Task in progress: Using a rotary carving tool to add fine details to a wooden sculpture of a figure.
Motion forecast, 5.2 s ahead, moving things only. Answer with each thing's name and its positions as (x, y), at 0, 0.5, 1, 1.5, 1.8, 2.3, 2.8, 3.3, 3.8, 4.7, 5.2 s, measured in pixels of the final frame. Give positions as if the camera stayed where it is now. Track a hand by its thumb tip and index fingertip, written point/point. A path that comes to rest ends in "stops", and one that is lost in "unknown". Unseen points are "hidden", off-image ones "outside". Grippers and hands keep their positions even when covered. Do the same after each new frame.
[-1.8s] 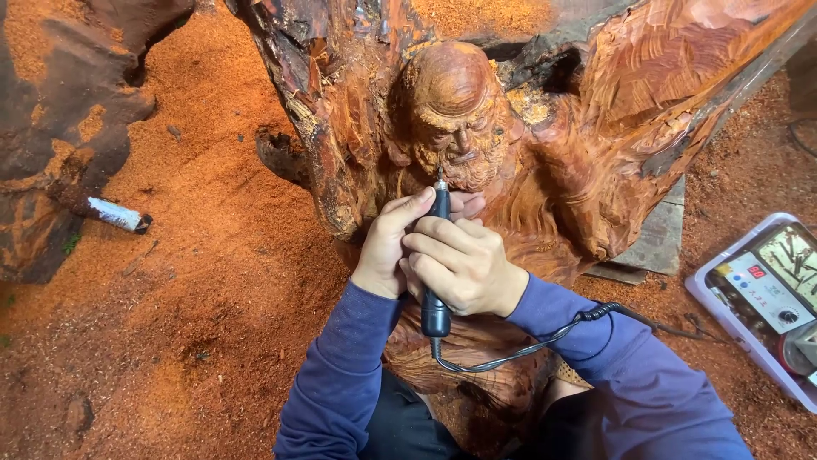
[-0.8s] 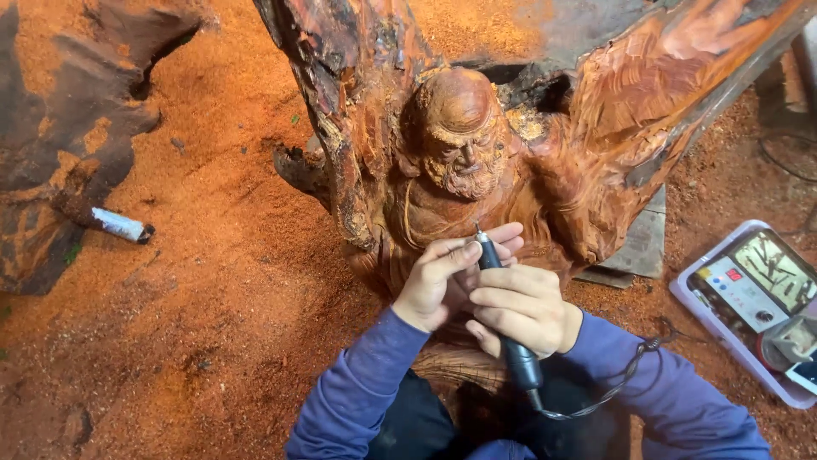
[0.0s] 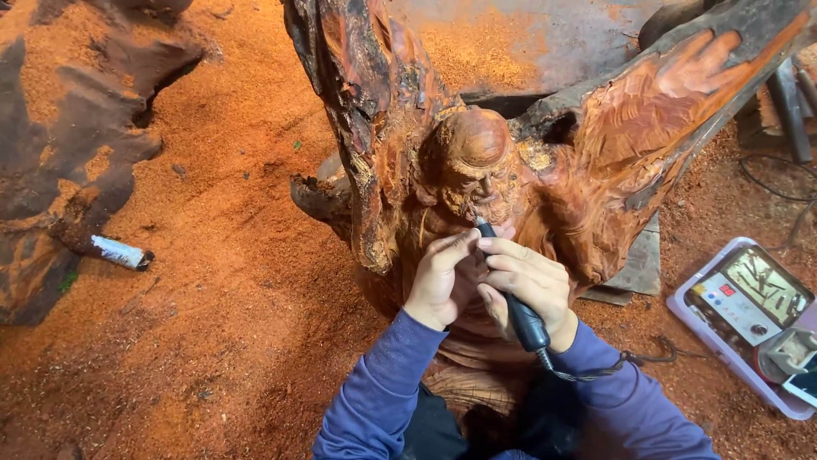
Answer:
black rotary carving tool: (511, 289) (508, 288) (509, 290) (493, 310) (483, 297) (487, 293) (479, 297) (484, 307) (477, 300) (497, 308) (496, 307)
left hand: (484, 220)/(491, 237) (479, 222)/(487, 236) (482, 222)/(490, 237) (468, 245)/(489, 236) (471, 222)/(484, 238) (479, 218)/(484, 242) (472, 225)/(491, 238) (470, 241)/(493, 246) (463, 236)/(489, 239) (476, 248)/(498, 242) (475, 246)/(500, 243)
right hand: (480, 285)/(481, 285) (479, 283)/(481, 285) (481, 281)/(482, 283) (463, 317)/(466, 314) (454, 294)/(457, 295) (458, 285)/(460, 289) (453, 295)/(455, 296) (459, 304)/(460, 306) (453, 299)/(454, 300) (471, 309)/(473, 309) (468, 307)/(472, 307)

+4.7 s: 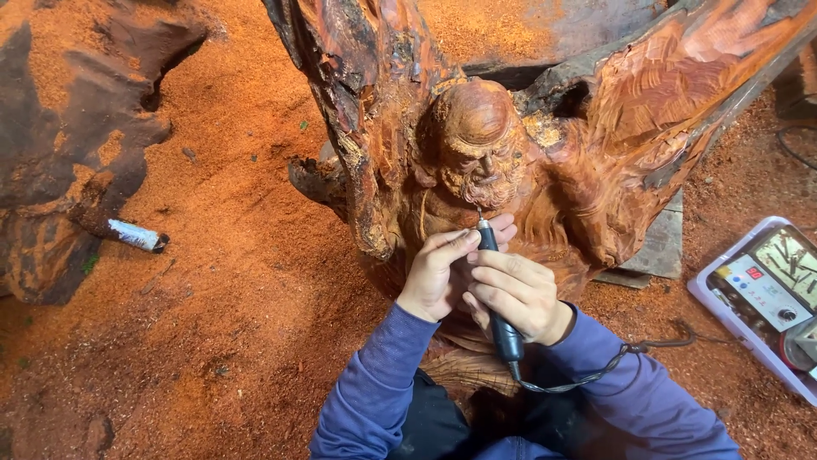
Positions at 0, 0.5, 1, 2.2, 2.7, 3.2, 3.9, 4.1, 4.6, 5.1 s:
black rotary carving tool: (498, 293) (497, 292) (483, 293) (470, 276) (474, 279) (549, 280) (530, 261) (534, 262) (563, 231) (566, 232)
left hand: (478, 230)/(502, 224) (476, 228)/(504, 225) (470, 225)/(501, 235) (468, 204)/(502, 215) (474, 204)/(504, 216) (491, 225)/(497, 223) (484, 205)/(492, 211) (487, 207)/(494, 210) (498, 201)/(508, 208) (499, 204)/(509, 211)
right hand: (470, 294)/(473, 294) (467, 292)/(472, 291) (448, 297)/(457, 296) (443, 270)/(450, 275) (445, 272)/(453, 279) (518, 276)/(515, 283) (501, 255)/(503, 259) (501, 254)/(505, 259) (535, 221)/(526, 232) (541, 223)/(534, 234)

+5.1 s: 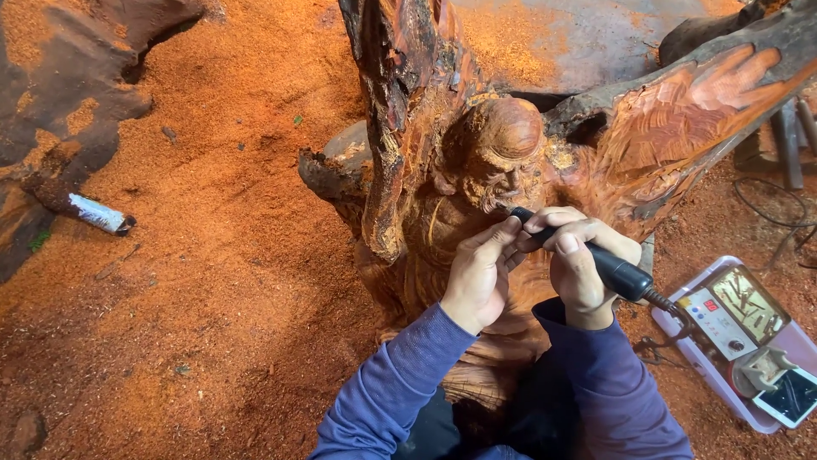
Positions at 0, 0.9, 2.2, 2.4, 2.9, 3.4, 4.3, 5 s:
black rotary carving tool: (581, 250) (569, 267) (527, 292) (527, 294) (528, 293) (527, 309) (520, 298) (513, 301)
left hand: (516, 218)/(523, 226) (514, 220)/(523, 225) (508, 221)/(524, 228) (510, 221)/(521, 229) (515, 221)/(525, 236) (506, 247)/(519, 250) (501, 236)/(520, 230) (493, 238)/(516, 233)
right hand: (561, 239)/(551, 249) (542, 251)/(536, 263) (500, 284)/(499, 291) (499, 287)/(498, 293) (500, 289)/(500, 291) (496, 310)/(498, 311) (493, 293)/(495, 296) (483, 298)/(487, 298)

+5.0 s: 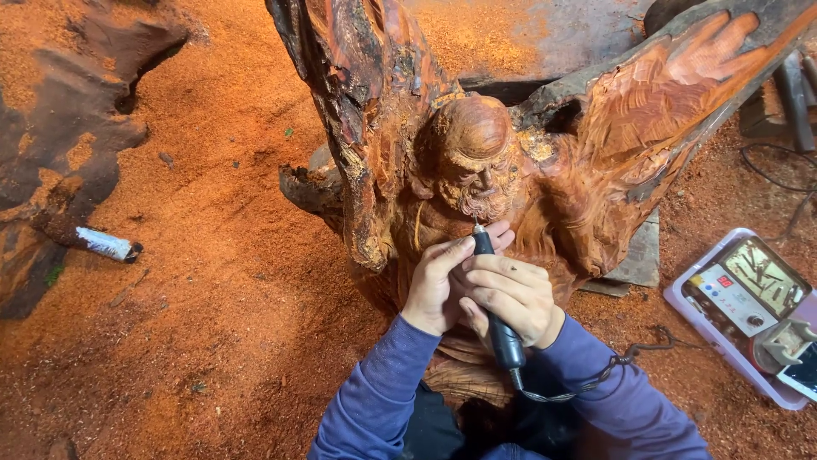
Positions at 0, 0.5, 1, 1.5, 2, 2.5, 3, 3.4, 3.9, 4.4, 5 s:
black rotary carving tool: (497, 299) (498, 301) (502, 302) (494, 298) (496, 299) (498, 302) (499, 301) (502, 303) (520, 319) (513, 316) (521, 320)
left hand: (472, 237)/(498, 229) (475, 237)/(498, 226) (477, 242)/(498, 226) (470, 238)/(497, 236) (471, 239)/(499, 235) (476, 241)/(500, 227) (477, 240)/(499, 226) (482, 242)/(499, 229) (494, 262)/(505, 252) (485, 259)/(506, 258) (493, 264)/(513, 267)
right hand: (464, 299)/(470, 299) (465, 299)/(472, 301) (471, 302)/(477, 303) (462, 298)/(468, 300) (464, 300)/(470, 301) (467, 303)/(473, 304) (467, 301)/(473, 303) (471, 302)/(477, 303) (493, 332)/(493, 318) (485, 337)/(488, 288) (494, 345)/(497, 292)

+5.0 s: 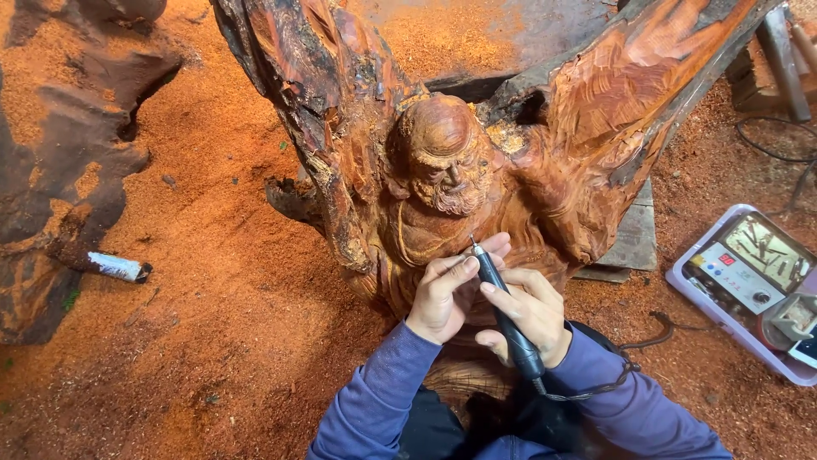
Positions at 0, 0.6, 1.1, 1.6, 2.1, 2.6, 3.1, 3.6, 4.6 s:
black rotary carving tool: (506, 313) (502, 304) (487, 292) (493, 295) (493, 292) (520, 303) (494, 291) (493, 288) (542, 319)
left hand: (476, 259)/(497, 261) (474, 247)/(495, 249) (462, 234)/(487, 230) (466, 237)/(486, 234) (466, 236)/(485, 233) (484, 247)/(495, 247) (468, 233)/(482, 246) (465, 233)/(486, 229) (508, 266)/(528, 262)
right hand: (480, 340)/(480, 287) (472, 314)/(472, 275) (460, 290)/(459, 261) (466, 292)/(463, 264) (467, 293)/(466, 264) (482, 298)/(488, 271) (470, 285)/(466, 256) (466, 279)/(464, 253) (516, 322)/(513, 286)

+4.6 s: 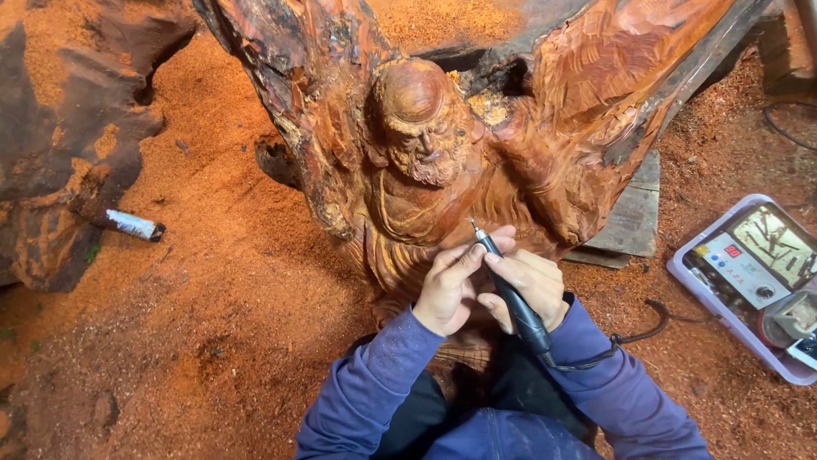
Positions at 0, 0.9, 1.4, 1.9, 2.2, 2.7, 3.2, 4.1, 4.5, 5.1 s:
black rotary carving tool: (511, 294) (574, 326) (498, 282) (474, 254) (477, 256) (483, 263) (500, 261) (498, 253) stops
left hand: (483, 240)/(506, 238) (542, 313)/(553, 292) (462, 228)/(482, 233) (442, 212)/(475, 198) (447, 215)/(473, 198) (454, 211)/(472, 215) (463, 210)/(484, 201) (460, 209)/(478, 199) (466, 207)/(483, 193) (461, 213)/(481, 198)
right hand: (484, 294)/(485, 260) (546, 306)/(566, 274) (463, 273)/(469, 233) (447, 251)/(448, 214) (449, 251)/(452, 216) (455, 256)/(455, 218) (467, 258)/(467, 218) (466, 245)/(463, 214) (473, 242)/(471, 210) (466, 244)/(463, 215)

